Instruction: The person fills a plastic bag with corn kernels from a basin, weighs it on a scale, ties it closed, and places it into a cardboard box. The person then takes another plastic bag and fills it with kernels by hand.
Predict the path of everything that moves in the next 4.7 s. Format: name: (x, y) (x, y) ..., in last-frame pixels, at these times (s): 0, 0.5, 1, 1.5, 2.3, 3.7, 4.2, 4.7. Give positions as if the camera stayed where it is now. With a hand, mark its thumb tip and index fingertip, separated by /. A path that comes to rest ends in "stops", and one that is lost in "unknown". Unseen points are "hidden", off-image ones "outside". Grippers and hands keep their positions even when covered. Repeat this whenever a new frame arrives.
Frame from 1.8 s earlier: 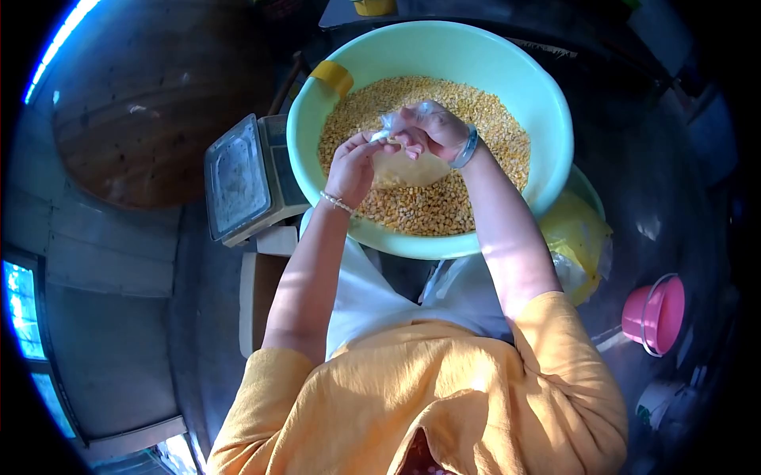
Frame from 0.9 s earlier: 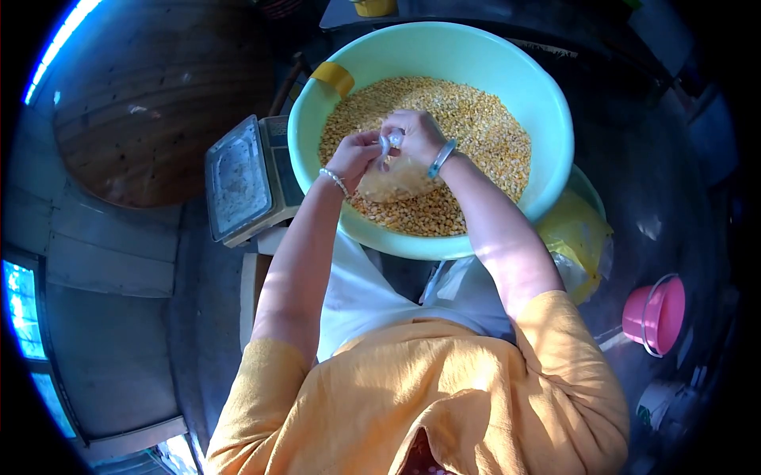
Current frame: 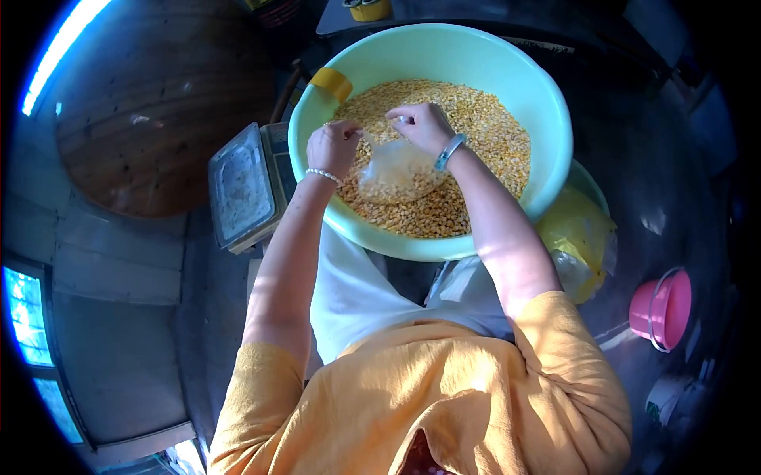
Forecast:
knotted clear plastic bag of corn: (398, 172) (395, 172) (396, 182) (365, 178) (236, 315) (311, 284) (305, 281) (302, 280)
left hand: (357, 134)/(356, 129) (391, 146)/(380, 120) (401, 152)/(402, 152) (371, 138)/(373, 143) (220, 288)/(218, 284) (308, 288)/(306, 287) (299, 284)/(298, 283) (299, 283)/(298, 284)
right hand: (394, 124)/(392, 119) (383, 136)/(386, 141) (382, 133)/(381, 133) (433, 80)/(417, 90) (417, 95)/(406, 106) (413, 130)/(410, 140) (411, 140)/(409, 148) (412, 146)/(412, 154)

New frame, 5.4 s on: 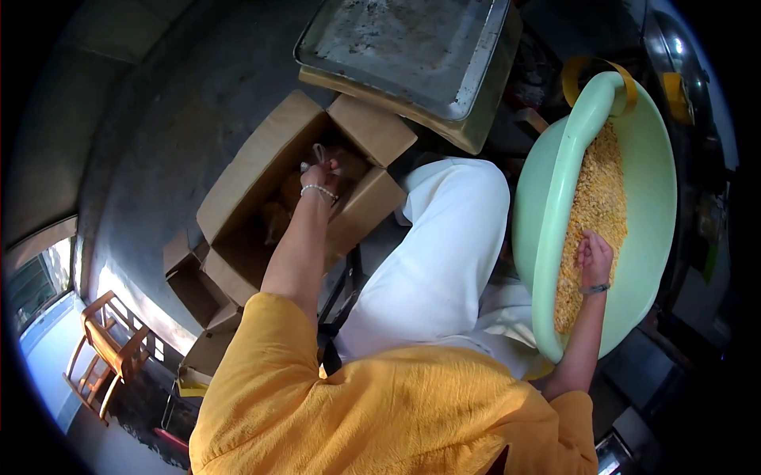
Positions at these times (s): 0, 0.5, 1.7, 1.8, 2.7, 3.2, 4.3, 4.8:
open clear plastic bag: hidden hidden hidden hidden hidden hidden (526, 349) (565, 378)
left hand: (328, 163)/(320, 158) (333, 163)/(330, 158) (311, 190)/(307, 184) (308, 184)/(305, 177) (571, 311)/(574, 288) stops
right hand: (593, 233)/(584, 232) (593, 233)/(584, 232) (596, 232)/(589, 231) (599, 234)/(593, 232) (571, 264)/(572, 252) (607, 334)/(612, 319) (537, 352)/(533, 351) (588, 382)/(583, 377)

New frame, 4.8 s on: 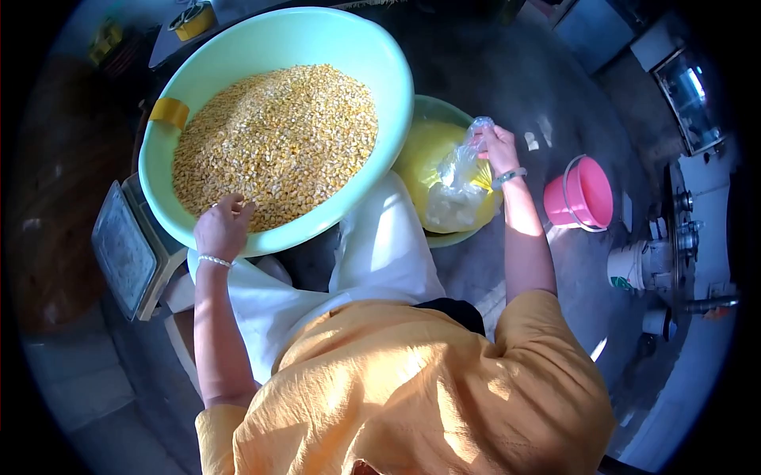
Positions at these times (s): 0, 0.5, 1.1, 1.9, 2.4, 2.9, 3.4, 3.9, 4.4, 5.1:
open clear plastic bag: (465, 164) (388, 122) (194, 169) (206, 180) (208, 183) (210, 186) (214, 185) (217, 185) (219, 182) (227, 181)
left hand: (250, 207)/(239, 201) (256, 198)/(231, 173) (182, 211)/(182, 210) (199, 213)/(194, 214) (195, 219)/(195, 211) (195, 221)/(195, 209) (199, 219)/(197, 211) (199, 225)/(200, 214) (200, 220)/(200, 208) (206, 211)/(206, 207)
right hand: (484, 124)/(475, 131) (412, 49)/(389, 65) (236, 110)/(228, 111) (227, 166)/(233, 160) (255, 137)/(258, 134) (211, 107)/(216, 103) (253, 155)/(256, 154) (238, 82)/(241, 78) (274, 102)/(283, 102) (245, 127)/(233, 113)

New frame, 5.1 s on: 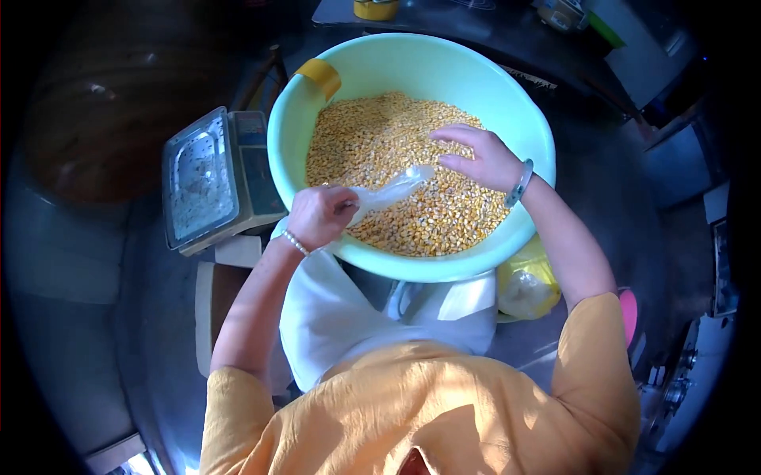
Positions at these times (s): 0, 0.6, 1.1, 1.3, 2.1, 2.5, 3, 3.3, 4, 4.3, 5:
open clear plastic bag: (388, 192) (403, 231) (383, 199) (381, 202) (383, 162) (365, 175) (382, 150) (372, 171) (369, 171) (367, 175) (372, 168)
left hand: (351, 207)/(352, 203) (368, 205)/(378, 204) (327, 203)/(335, 189) (331, 219)/(323, 182) (349, 181)/(348, 180) (308, 172)/(309, 162) (338, 163)/(337, 164) (319, 160)/(312, 150) (356, 196)/(350, 174) (330, 175)/(318, 147) (324, 169)/(317, 170)
right hand: (445, 161)/(433, 138) (378, 209)/(370, 192) (410, 171)/(403, 168) (418, 169)/(410, 161) (378, 195)/(369, 182) (413, 198)/(406, 175) (382, 190)/(374, 189) (384, 199)/(375, 199) (387, 169)/(359, 161) (391, 165)/(356, 153) (445, 128)/(442, 120)

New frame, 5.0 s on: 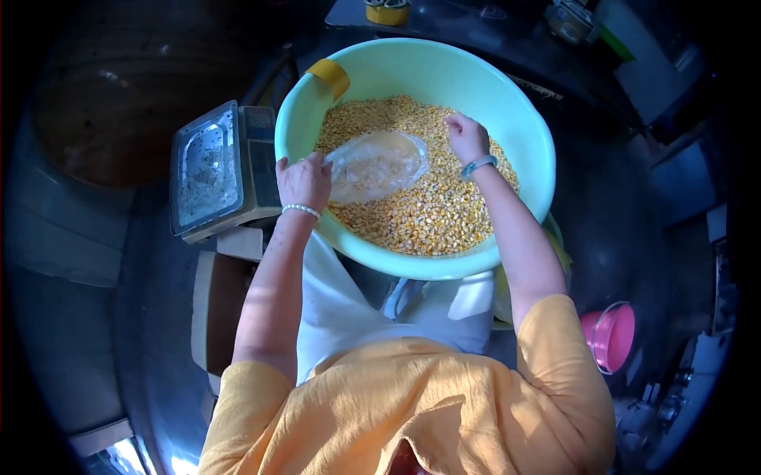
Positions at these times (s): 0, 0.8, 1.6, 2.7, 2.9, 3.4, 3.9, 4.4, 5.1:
open clear plastic bag: (373, 166) (373, 167) (360, 157) (368, 167) (368, 167) (366, 167) (356, 172) (362, 169) (369, 167)
right hand: (447, 131)/(445, 124) (428, 158)/(433, 161) (335, 160)/(329, 163) (418, 165)/(427, 153) (421, 161)/(430, 159) (428, 134)/(433, 143) (348, 154)/(358, 159) (383, 131)/(373, 129) (416, 166)/(426, 162)

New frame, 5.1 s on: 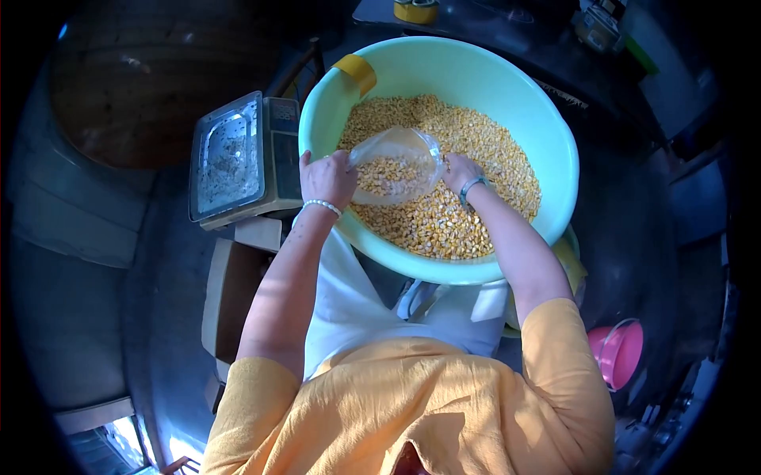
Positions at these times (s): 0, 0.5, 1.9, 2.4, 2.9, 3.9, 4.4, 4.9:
open clear plastic bag: (394, 166) (393, 166) (386, 167) (394, 171) (394, 171) (388, 171) (377, 173) (395, 166)
right hand: (440, 168)/(450, 165) (448, 155)/(454, 157) (398, 164)/(397, 163) (428, 123)/(423, 121) (444, 171)/(445, 163) (400, 147)/(406, 154) (387, 155)/(387, 154) (388, 198)/(382, 198)

